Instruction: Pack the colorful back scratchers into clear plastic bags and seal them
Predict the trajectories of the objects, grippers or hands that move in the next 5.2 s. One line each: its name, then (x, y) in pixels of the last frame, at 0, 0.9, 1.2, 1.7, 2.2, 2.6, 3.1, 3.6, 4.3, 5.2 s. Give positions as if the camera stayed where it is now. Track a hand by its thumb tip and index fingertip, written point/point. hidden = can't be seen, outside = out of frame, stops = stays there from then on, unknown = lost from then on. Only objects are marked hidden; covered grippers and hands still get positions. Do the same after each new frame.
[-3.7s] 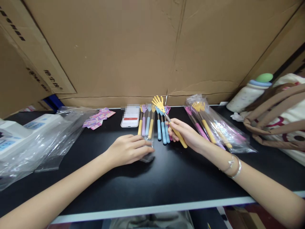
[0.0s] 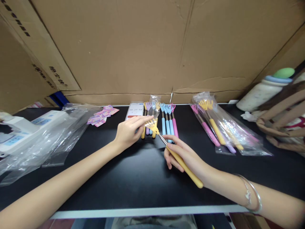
yellow back scratcher: (170, 149) (170, 154) (170, 151) (165, 148) (165, 152) (163, 152) (162, 150) (160, 156) (159, 146) (158, 136)
clear plastic bag: (153, 112) (156, 116) (158, 119) (154, 118) (152, 119) (150, 121) (149, 120) (154, 123) (154, 124) (155, 125)
left hand: (143, 124)/(153, 118) (152, 133)/(161, 129) (156, 140)/(165, 137) (156, 139)/(162, 135) (159, 141)/(155, 140) (157, 140)/(163, 137) (156, 141)/(158, 139) (159, 141)/(161, 140) (159, 140)/(161, 139) (160, 145)/(160, 144)
right hand: (166, 143)/(161, 139) (164, 144)/(160, 146) (166, 138)/(163, 145) (162, 148)/(156, 140) (160, 154)/(160, 145) (159, 158)/(161, 144) (159, 169)/(162, 150) (173, 219)/(152, 162) (159, 189)/(155, 158) (163, 163)/(161, 156)

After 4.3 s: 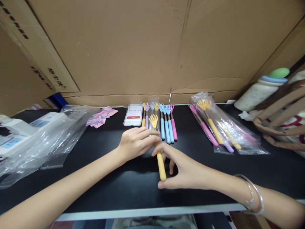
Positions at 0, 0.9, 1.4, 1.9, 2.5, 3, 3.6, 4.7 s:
yellow back scratcher: (158, 146) (157, 137) (157, 128) (158, 126) (159, 126) (159, 127) (154, 125) (153, 125)
clear plastic bag: (153, 125) (154, 126) (156, 126) (158, 127) (158, 129) (158, 129) (155, 128) (154, 129)
left hand: (157, 140)/(159, 139) (158, 145)/(159, 144) (163, 149)/(165, 148) (165, 156)/(171, 155) (159, 143)/(158, 140) (158, 144)/(155, 145) stops
right hand: (158, 189)/(154, 158) (161, 163)/(159, 156) (164, 145)/(166, 144) (167, 145)/(162, 142) (164, 142)/(165, 144) (167, 146)/(164, 145) (167, 143)/(164, 145) (164, 145)/(162, 142)

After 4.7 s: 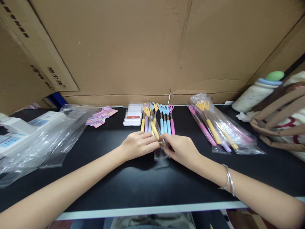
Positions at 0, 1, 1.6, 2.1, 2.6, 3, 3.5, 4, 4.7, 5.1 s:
yellow back scratcher: (153, 125) (153, 125) (153, 125) (152, 125) (151, 123) (137, 110) (145, 133) (156, 158) (160, 154) (160, 157)
clear plastic bag: (154, 128) (153, 128) (154, 129) (153, 129) (152, 127) (137, 110) (147, 136) (158, 163) (161, 159) (161, 163)
left hand: (158, 143)/(154, 145) (158, 142)/(156, 143) (159, 145)/(159, 144) (159, 144)/(158, 143) (155, 141)/(155, 141) (131, 111)/(126, 109) (127, 105)/(124, 105) (152, 121)/(151, 119) (157, 120)/(157, 118) (155, 121)/(154, 119)
right hand: (163, 144)/(161, 142) (165, 146)/(160, 143) (164, 140)/(163, 141) (164, 139)/(162, 141) (165, 140)/(159, 139) (170, 131)/(169, 127) (182, 116)/(186, 116) (171, 125)/(171, 124) (160, 119)/(161, 118) (160, 119)/(161, 119)

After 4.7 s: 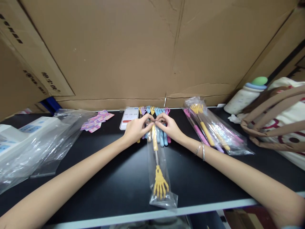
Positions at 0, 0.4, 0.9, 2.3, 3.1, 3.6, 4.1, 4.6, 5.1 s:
yellow back scratcher: (157, 157) (156, 160) (156, 160) (156, 159) (155, 160) (155, 162) stops
clear plastic bag: (158, 162) (158, 166) (157, 167) (157, 165) (156, 166) (156, 168) stops
left hand: (153, 124)/(153, 121) (151, 125)/(150, 123) (151, 125)/(150, 123) (148, 122)/(151, 123) (148, 122)/(150, 125) (148, 125)/(148, 128) (150, 126)/(151, 128) (150, 127)/(152, 124) (151, 127)/(151, 124)
right hand: (156, 122)/(157, 121) (156, 123)/(157, 123) (157, 123)/(158, 122) (160, 122)/(158, 123) (158, 124)/(157, 126) (158, 125)/(158, 129) (160, 125)/(157, 131) (157, 125)/(154, 128) (156, 125)/(155, 125)

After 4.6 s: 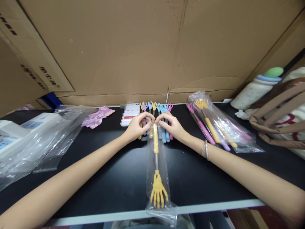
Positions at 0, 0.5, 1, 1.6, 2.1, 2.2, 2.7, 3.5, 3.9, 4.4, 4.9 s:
left hand: (151, 123)/(153, 120) (153, 123)/(153, 120) (151, 119)/(150, 117) (151, 119)/(150, 118) (149, 117)/(150, 117) (148, 117)/(150, 117) (149, 119)/(152, 120) (151, 120)/(151, 120) (153, 121)/(152, 119) (153, 123)/(153, 123) (152, 124)/(152, 123)

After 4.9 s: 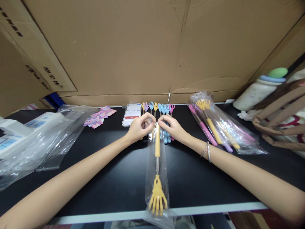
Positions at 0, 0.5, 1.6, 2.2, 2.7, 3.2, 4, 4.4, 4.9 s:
yellow back scratcher: (157, 165) (158, 165) (159, 164) (158, 164) (159, 162) (159, 165) (158, 166) (151, 148) (168, 128)
clear plastic bag: (157, 171) (159, 170) (160, 169) (160, 169) (161, 168) (161, 171) (160, 170) (153, 152) (172, 129)
left hand: (154, 124)/(154, 123) (149, 124)/(153, 126) (154, 124)/(156, 125) (154, 124)/(156, 124) (157, 123)/(156, 119) (159, 124)/(158, 123) (158, 119)/(155, 121) (148, 104)/(144, 106) (143, 93)/(142, 91)
right hand: (158, 121)/(159, 126) (158, 121)/(158, 127) (158, 120)/(158, 125) (157, 121)/(159, 127) (158, 121)/(161, 126) (157, 124)/(159, 125) (158, 122)/(158, 124) (151, 138)/(152, 136) (168, 123)/(165, 119)

